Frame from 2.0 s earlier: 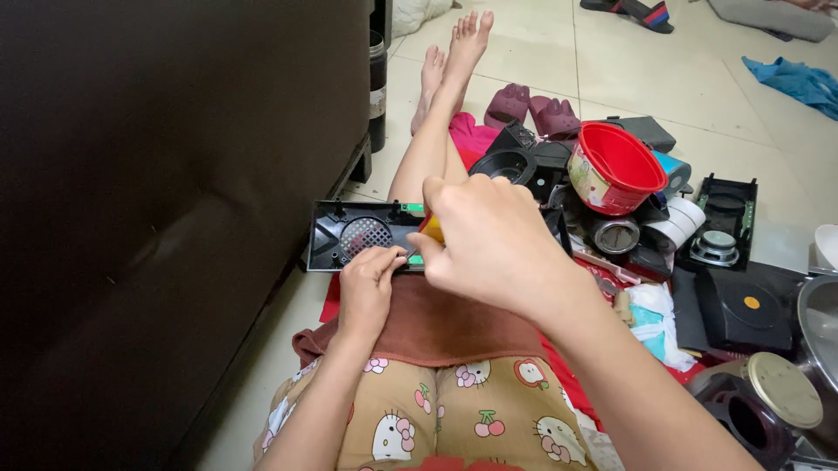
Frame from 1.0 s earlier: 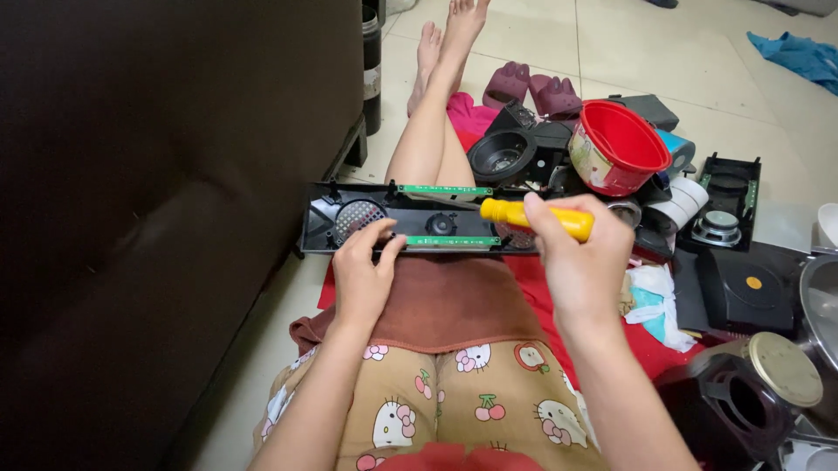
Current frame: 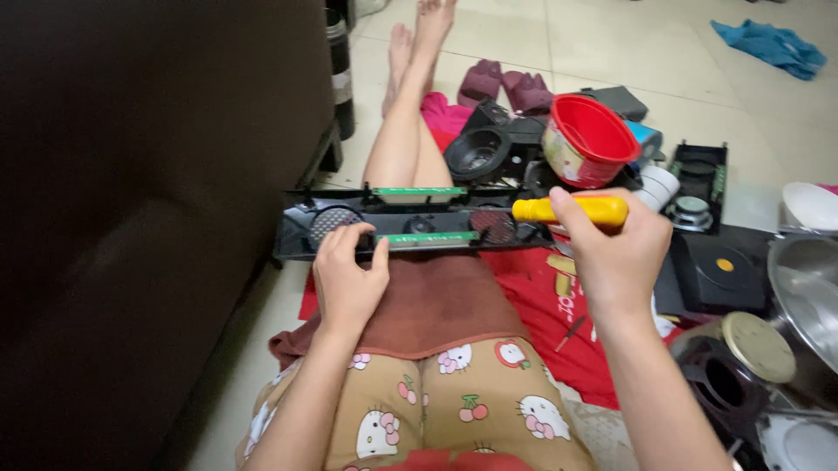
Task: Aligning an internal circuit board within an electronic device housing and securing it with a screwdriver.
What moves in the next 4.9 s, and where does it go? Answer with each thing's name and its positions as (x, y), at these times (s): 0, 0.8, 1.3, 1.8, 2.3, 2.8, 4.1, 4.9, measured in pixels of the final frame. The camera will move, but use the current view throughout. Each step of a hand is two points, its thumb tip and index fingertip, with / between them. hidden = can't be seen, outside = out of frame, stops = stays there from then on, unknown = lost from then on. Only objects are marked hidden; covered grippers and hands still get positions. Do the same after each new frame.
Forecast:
yellow and red screwdriver: (536, 211) (548, 210) (540, 216) (526, 229) (526, 227) (532, 224) (519, 230) (521, 229)
left hand: (387, 242)/(375, 231) (483, 246)/(475, 236) (482, 250)/(474, 242) (474, 252)/(468, 243) stops
right hand: (553, 194)/(572, 202) (568, 175)/(581, 173) (548, 189)/(561, 187) (537, 243)/(539, 218) (523, 231)/(564, 220) (544, 232)/(563, 203) (512, 227)/(567, 237) (523, 222)/(564, 205)

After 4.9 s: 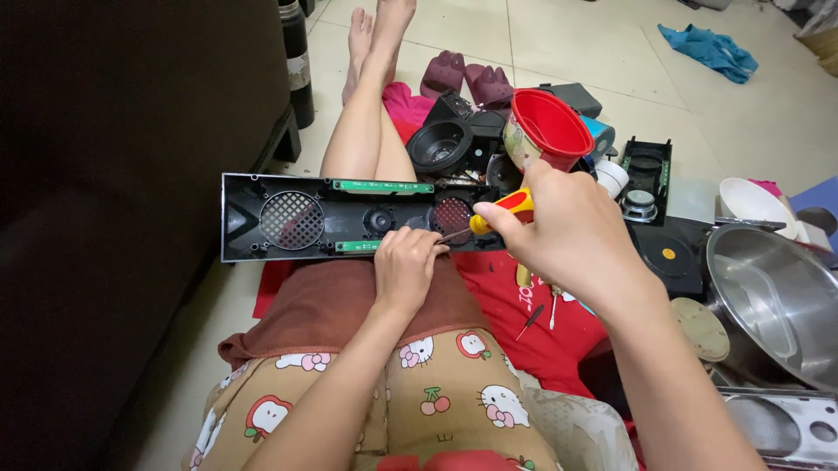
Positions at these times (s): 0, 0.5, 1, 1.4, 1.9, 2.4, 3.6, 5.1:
right hand: (490, 212)/(530, 194) (496, 218)/(525, 204) (490, 215)/(516, 213) (500, 232)/(508, 200) (478, 224)/(507, 217) (487, 227)/(501, 214) (505, 220)/(526, 227) (483, 218)/(507, 212)

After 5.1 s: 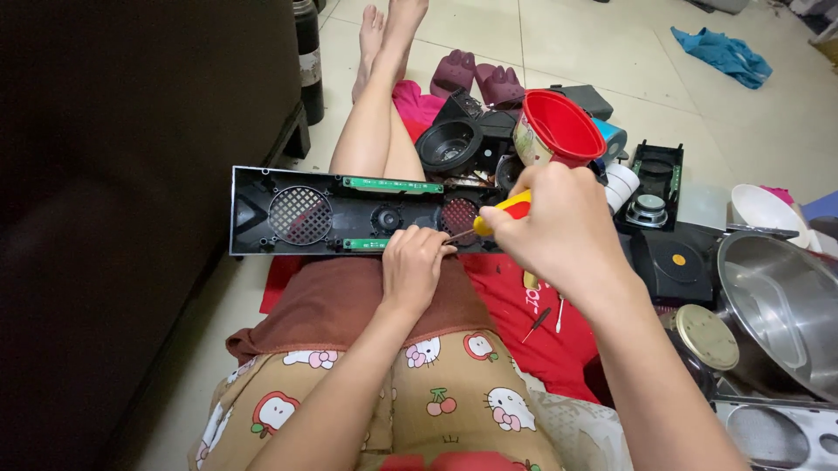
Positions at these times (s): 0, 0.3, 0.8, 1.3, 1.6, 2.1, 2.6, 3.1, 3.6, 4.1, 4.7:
black speaker housing with green circuit boards: (385, 216) (384, 216) (383, 215) (385, 216) (385, 216) (384, 216) (384, 214) (383, 213) (379, 238) (363, 238) (371, 244)
yellow and red screwdriver: (492, 218) (495, 222) (490, 220) (495, 225) (487, 226) (493, 221) (546, 205) (546, 197) (535, 189) (537, 197) (529, 210)
left hand: (452, 247)/(446, 240) (451, 246)/(446, 239) (450, 247)/(445, 240) (459, 246)/(449, 242) (458, 245)/(449, 243) (457, 247)/(448, 242) (453, 239)/(449, 231) (444, 242)/(443, 229) (452, 262)/(445, 255) (436, 213)/(427, 201) (447, 224)/(447, 215)
right hand: (494, 215)/(519, 209) (498, 234)/(513, 219) (494, 230)/(505, 214) (497, 228)/(516, 214) (492, 243)/(496, 219) (495, 217)/(512, 218) (566, 194)/(576, 210) (571, 186)/(571, 203) (557, 183)/(577, 184) (554, 188)/(575, 189) (542, 206)/(560, 200)

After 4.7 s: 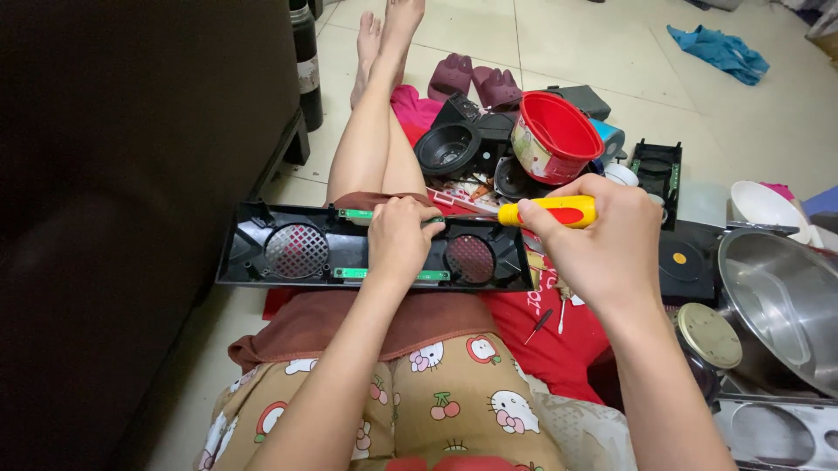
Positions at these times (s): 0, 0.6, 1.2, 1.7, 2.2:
yellow and red screwdriver: (520, 213) (514, 217) (505, 216) (506, 216) (486, 203)
right hand: (532, 208)/(550, 202) (521, 214)/(539, 207) (512, 214)/(529, 211) (512, 218)/(527, 210) (491, 214)/(493, 187)

